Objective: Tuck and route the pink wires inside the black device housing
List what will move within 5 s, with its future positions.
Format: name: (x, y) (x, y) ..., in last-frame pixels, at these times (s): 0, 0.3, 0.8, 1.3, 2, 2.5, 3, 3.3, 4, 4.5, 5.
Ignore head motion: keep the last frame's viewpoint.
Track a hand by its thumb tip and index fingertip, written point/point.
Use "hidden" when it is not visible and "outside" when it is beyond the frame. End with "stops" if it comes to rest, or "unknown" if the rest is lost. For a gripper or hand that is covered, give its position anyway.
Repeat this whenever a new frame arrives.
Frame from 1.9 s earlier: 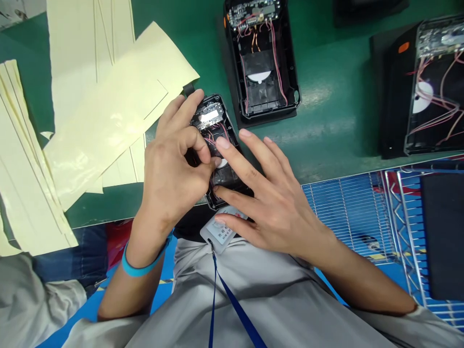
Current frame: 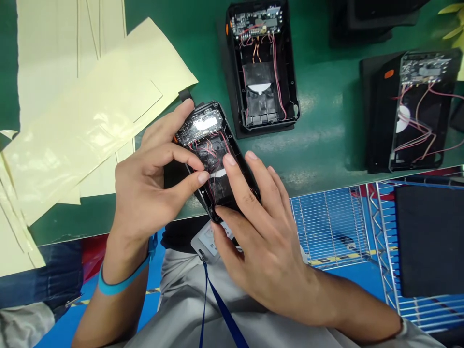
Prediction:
left hand: (211, 176)/(200, 171) (207, 172)/(201, 171) (212, 173)/(202, 171) (208, 170)/(206, 170) (209, 172)/(214, 165) (214, 168)/(216, 170) (214, 170)/(213, 172) (212, 168)/(212, 173) (210, 169)/(212, 175) (208, 166)/(211, 176) (206, 166)/(211, 177)
right hand: (221, 222)/(216, 214) (222, 221)/(216, 216) (222, 220)/(218, 219) (221, 221)/(220, 217) (220, 222)/(221, 214) (220, 221)/(221, 214) (221, 221)/(220, 214) (221, 221)/(220, 214) (220, 222)/(221, 216) (220, 222)/(221, 217) (219, 222)/(217, 199)

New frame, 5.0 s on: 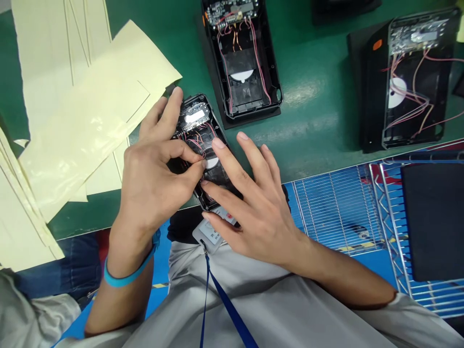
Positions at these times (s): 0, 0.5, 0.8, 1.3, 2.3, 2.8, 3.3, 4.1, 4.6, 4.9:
pink wires: (202, 161) (200, 161) (197, 161) (191, 151) (189, 151) (192, 151) (189, 156) (196, 164) (198, 164) (198, 167)
left hand: (195, 158)/(200, 168) (194, 156)/(196, 167) (191, 158)/(191, 156) (183, 147)/(191, 137) (193, 154)/(197, 141) (198, 151)/(191, 150) (201, 158)/(182, 158) (190, 169)/(197, 160) (195, 171)/(196, 166) (194, 169)/(195, 169)

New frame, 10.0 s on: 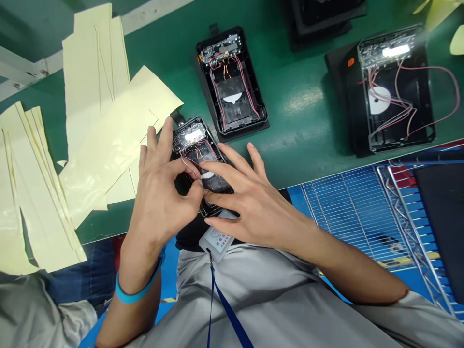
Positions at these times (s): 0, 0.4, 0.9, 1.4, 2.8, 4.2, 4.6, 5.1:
pink wires: (198, 177) (195, 172) (194, 167) (195, 169) (195, 173) (190, 166) stops
left hand: (194, 185)/(197, 180) (191, 178)/(193, 174) (191, 171)/(191, 168) (193, 170)/(197, 172) (194, 178)/(195, 173) (185, 159)/(182, 161) stops
right hand: (210, 215)/(202, 199) (209, 215)/(203, 200) (209, 215)/(204, 198) (210, 214)/(204, 198) (208, 216)/(204, 197) (208, 216)/(204, 196) (208, 215)/(206, 195) (199, 210)/(210, 198)

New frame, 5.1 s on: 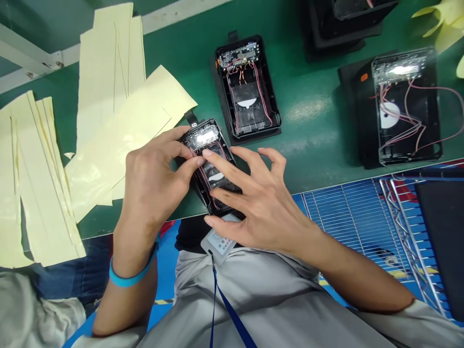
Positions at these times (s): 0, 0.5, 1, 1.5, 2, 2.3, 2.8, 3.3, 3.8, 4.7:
left hand: (196, 157)/(195, 161) (195, 157)/(196, 161) (195, 157)/(196, 161) (194, 156)/(196, 159) (195, 155)/(194, 158) (200, 156)/(196, 160) (203, 169)/(199, 172) (193, 163)/(197, 164) (188, 159)/(196, 157) (199, 166)/(198, 165)
right hand: (210, 211)/(219, 199) (214, 202)/(210, 188) (212, 198)/(210, 185) (222, 190)/(214, 187) (225, 190)/(212, 189) (225, 190)/(209, 185) (223, 192)/(209, 188) (220, 197)/(211, 192) (214, 196)/(211, 189) (217, 193)/(205, 183)

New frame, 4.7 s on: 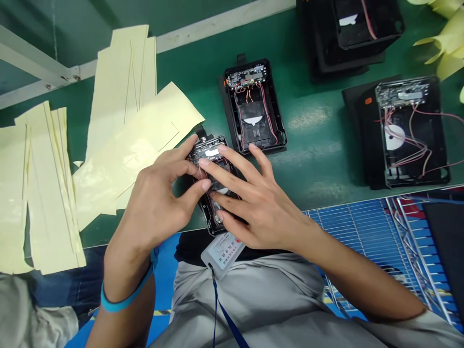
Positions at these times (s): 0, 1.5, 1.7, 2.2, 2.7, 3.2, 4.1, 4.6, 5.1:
left hand: (204, 180)/(204, 179) (218, 188)/(210, 187) (216, 191)/(214, 184) (211, 192)/(207, 191) (212, 191)/(212, 192) (209, 184)/(210, 188) (211, 181)/(205, 182) (210, 180)/(210, 179) (206, 179)/(209, 176)
right hand: (222, 209)/(210, 197) (226, 207)/(216, 201) (226, 207)/(216, 201) (226, 207)/(217, 201) (226, 207)/(212, 199) (225, 207)/(213, 199) (223, 211)/(211, 202) (230, 209)/(217, 204) (211, 186)/(214, 196)

